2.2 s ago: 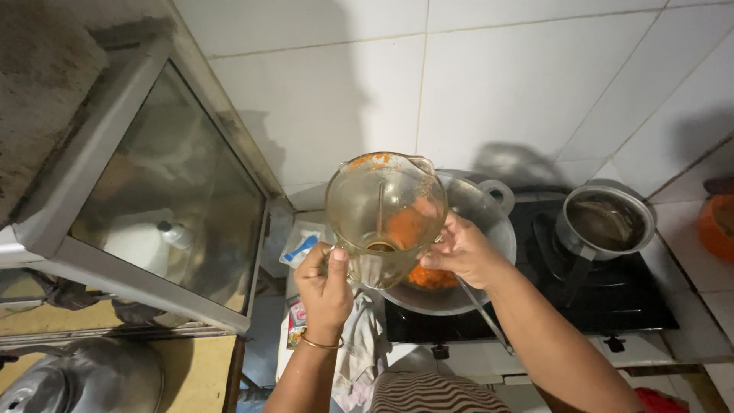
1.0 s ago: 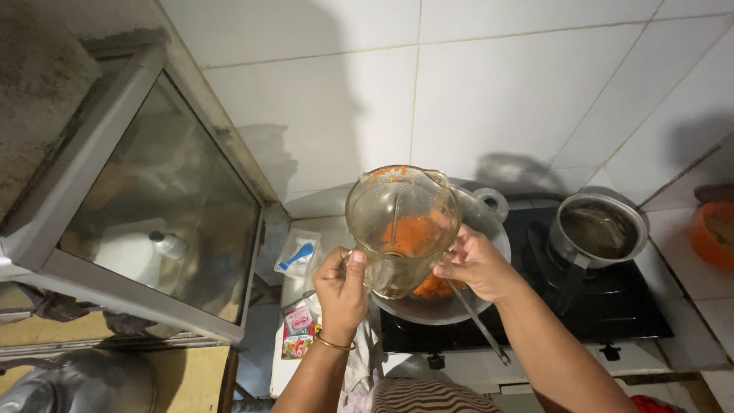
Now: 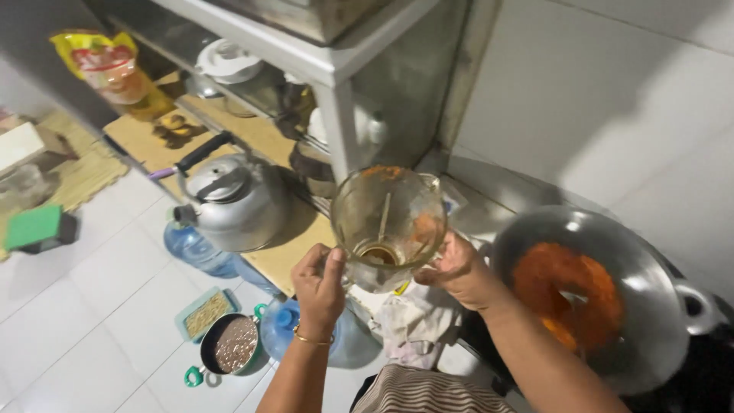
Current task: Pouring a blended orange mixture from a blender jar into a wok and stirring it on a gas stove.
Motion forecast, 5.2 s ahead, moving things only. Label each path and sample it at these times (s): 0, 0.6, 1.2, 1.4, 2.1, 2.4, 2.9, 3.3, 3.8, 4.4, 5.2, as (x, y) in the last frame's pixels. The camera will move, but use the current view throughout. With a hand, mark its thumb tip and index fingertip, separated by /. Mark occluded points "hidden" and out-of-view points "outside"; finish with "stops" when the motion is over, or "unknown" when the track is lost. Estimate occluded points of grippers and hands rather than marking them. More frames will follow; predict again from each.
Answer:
clear blender jar: (388, 227) (286, 219) (280, 215) (285, 215) (274, 215) stops
long metal spatula: (572, 302) (572, 302) (572, 302) (572, 302) (572, 302) (572, 302) (572, 302) (614, 328) (650, 305) (643, 330) (644, 324)
white kitchen cloth: (415, 325) (415, 325) (415, 325) (415, 325) (415, 325) (415, 325) (415, 325) (426, 323) (441, 293) (421, 302) (442, 317)
left hand: (333, 249)/(337, 268) (238, 245)/(250, 261) (244, 241)/(256, 256) (245, 238)/(255, 254) (290, 240)/(264, 230) (402, 253)/(399, 242) (425, 301)/(425, 283) (428, 314)/(429, 300) (438, 271)/(441, 265) (420, 292)/(419, 288) (446, 279)/(443, 281)
right hand: (411, 276)/(421, 224) (331, 251)/(318, 222) (304, 236)/(312, 216) (316, 233)/(324, 207) (323, 247)/(347, 206) (423, 244)/(440, 216) (575, 395)/(596, 394) outside/(597, 399) (630, 361)/(633, 335) (637, 373)/(629, 344) (645, 374)/(638, 350)

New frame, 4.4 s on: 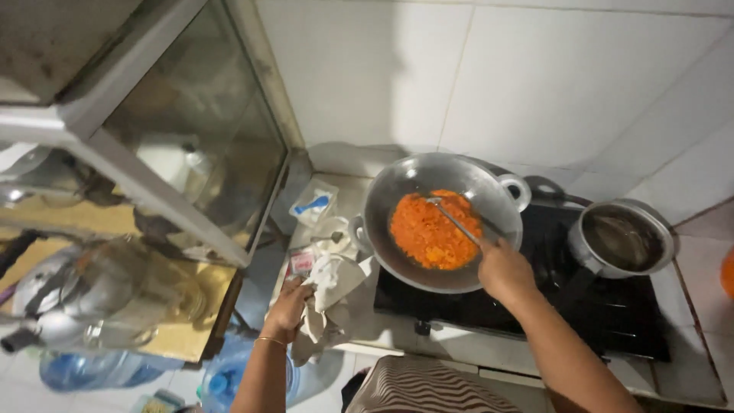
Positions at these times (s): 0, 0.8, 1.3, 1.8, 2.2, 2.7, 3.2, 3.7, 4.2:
long metal spatula: (461, 226) (459, 223) (448, 235) (475, 272) (477, 275) (474, 276) (485, 281) (459, 271) (452, 232)
white kitchen cloth: (329, 293) (355, 296) (359, 273) (360, 282) (344, 287) (366, 292) (369, 283) (369, 287) (363, 287)
left hand: (314, 284)/(316, 281) (337, 262)/(339, 265) (343, 225)/(357, 230) (358, 235)/(350, 237) (334, 260)/(329, 254) (342, 241)/(342, 240) (345, 242)/(345, 245) (359, 244)/(350, 238) (353, 256)/(347, 243)
right hand: (488, 261)/(479, 241) (491, 258)/(484, 243) (477, 272)/(469, 254) (512, 322)/(500, 297) (515, 325)/(505, 300) (511, 327)/(502, 304) (534, 343)/(518, 313) (489, 324)/(481, 296) (468, 273)/(469, 255)

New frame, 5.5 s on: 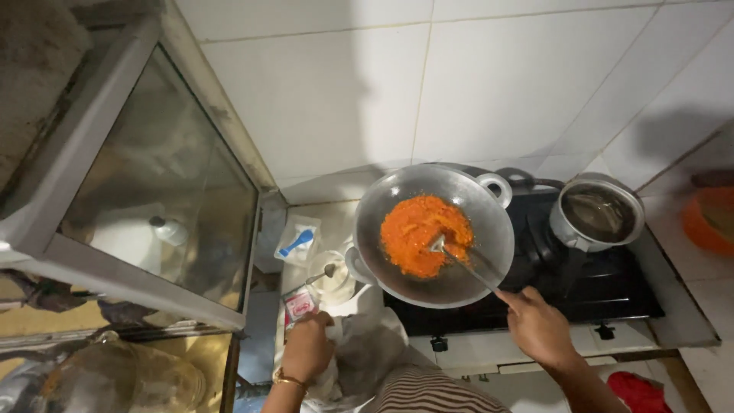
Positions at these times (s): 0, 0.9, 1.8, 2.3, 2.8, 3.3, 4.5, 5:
long metal spatula: (470, 270) (485, 246) (487, 286) (454, 246) (441, 266) (480, 277) (495, 241) (515, 284)
white kitchen cloth: (361, 344) (357, 357) (366, 328) (358, 330) (358, 332) (351, 334) (362, 334) (362, 328)
left hand: (328, 342)/(331, 323) (363, 314)/(352, 300) (350, 276)/(350, 274) (352, 292)/(338, 271) (356, 283)/(333, 269) (360, 276)/(343, 271) (357, 274)/(340, 268) (359, 273)/(348, 275)
right hand: (513, 312)/(499, 290) (525, 289)/(510, 268) (535, 327)/(514, 302) (483, 283)/(473, 264) (473, 298)/(461, 280) (531, 307)/(509, 290) (532, 275)/(518, 263) (576, 322)/(545, 299)

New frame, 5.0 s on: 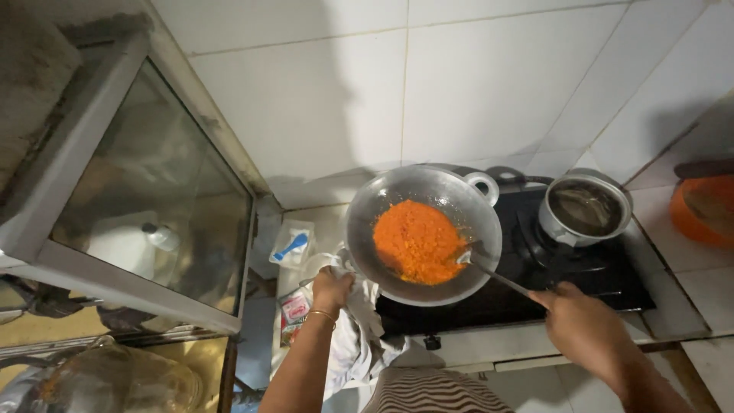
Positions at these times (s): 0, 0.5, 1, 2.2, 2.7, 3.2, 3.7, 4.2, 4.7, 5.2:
long metal spatula: (502, 280) (459, 260) (427, 222) (439, 271) (504, 277) (430, 252) (472, 241) (515, 266) (452, 234) (440, 220)
right hand: (561, 315)/(531, 294) (493, 296)/(481, 276) (451, 257)/(446, 241) (480, 300)/(465, 285) (559, 291)/(532, 282) (470, 287)/(456, 275) (505, 268)/(496, 262) (573, 291)/(541, 279) (490, 265)/(476, 260) (481, 245)/(471, 241)

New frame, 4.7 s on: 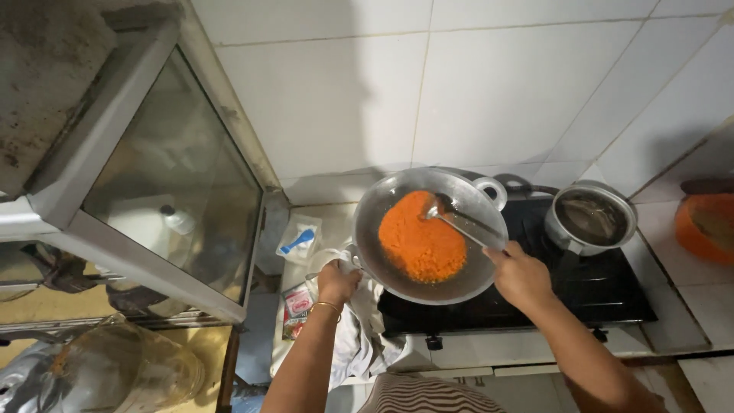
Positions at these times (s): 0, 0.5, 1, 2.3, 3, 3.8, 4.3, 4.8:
long metal spatula: (463, 232) (451, 218) (508, 250) (446, 235) (464, 272) (433, 251) (492, 275) (457, 258)
right hand: (500, 263)/(485, 259) (491, 245)/(480, 240) (555, 279)/(534, 270) (468, 268)/(463, 256) (507, 297)/(487, 283) (458, 282)/(448, 267) (547, 293)/(524, 282) (496, 289)/(482, 271)

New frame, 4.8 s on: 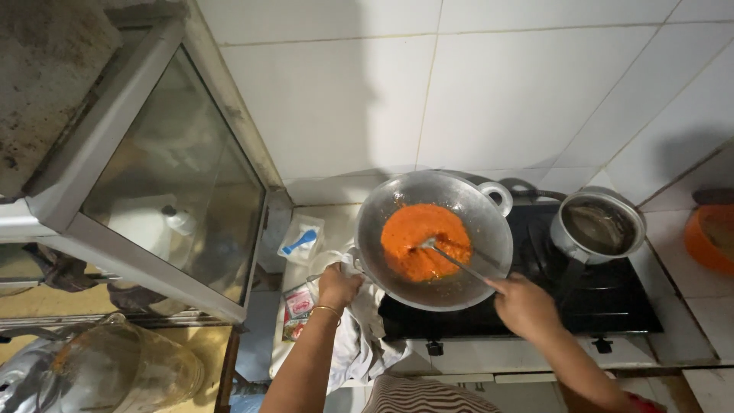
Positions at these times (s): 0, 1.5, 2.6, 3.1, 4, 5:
long metal spatula: (461, 265) (513, 289) (454, 233) (446, 270) (451, 259) (469, 277)
right hand: (499, 298)/(486, 280) (563, 321)/(541, 299) (483, 272)/(471, 255) (482, 301)/(468, 286) (482, 298)/(472, 279) (437, 353)/(434, 355)

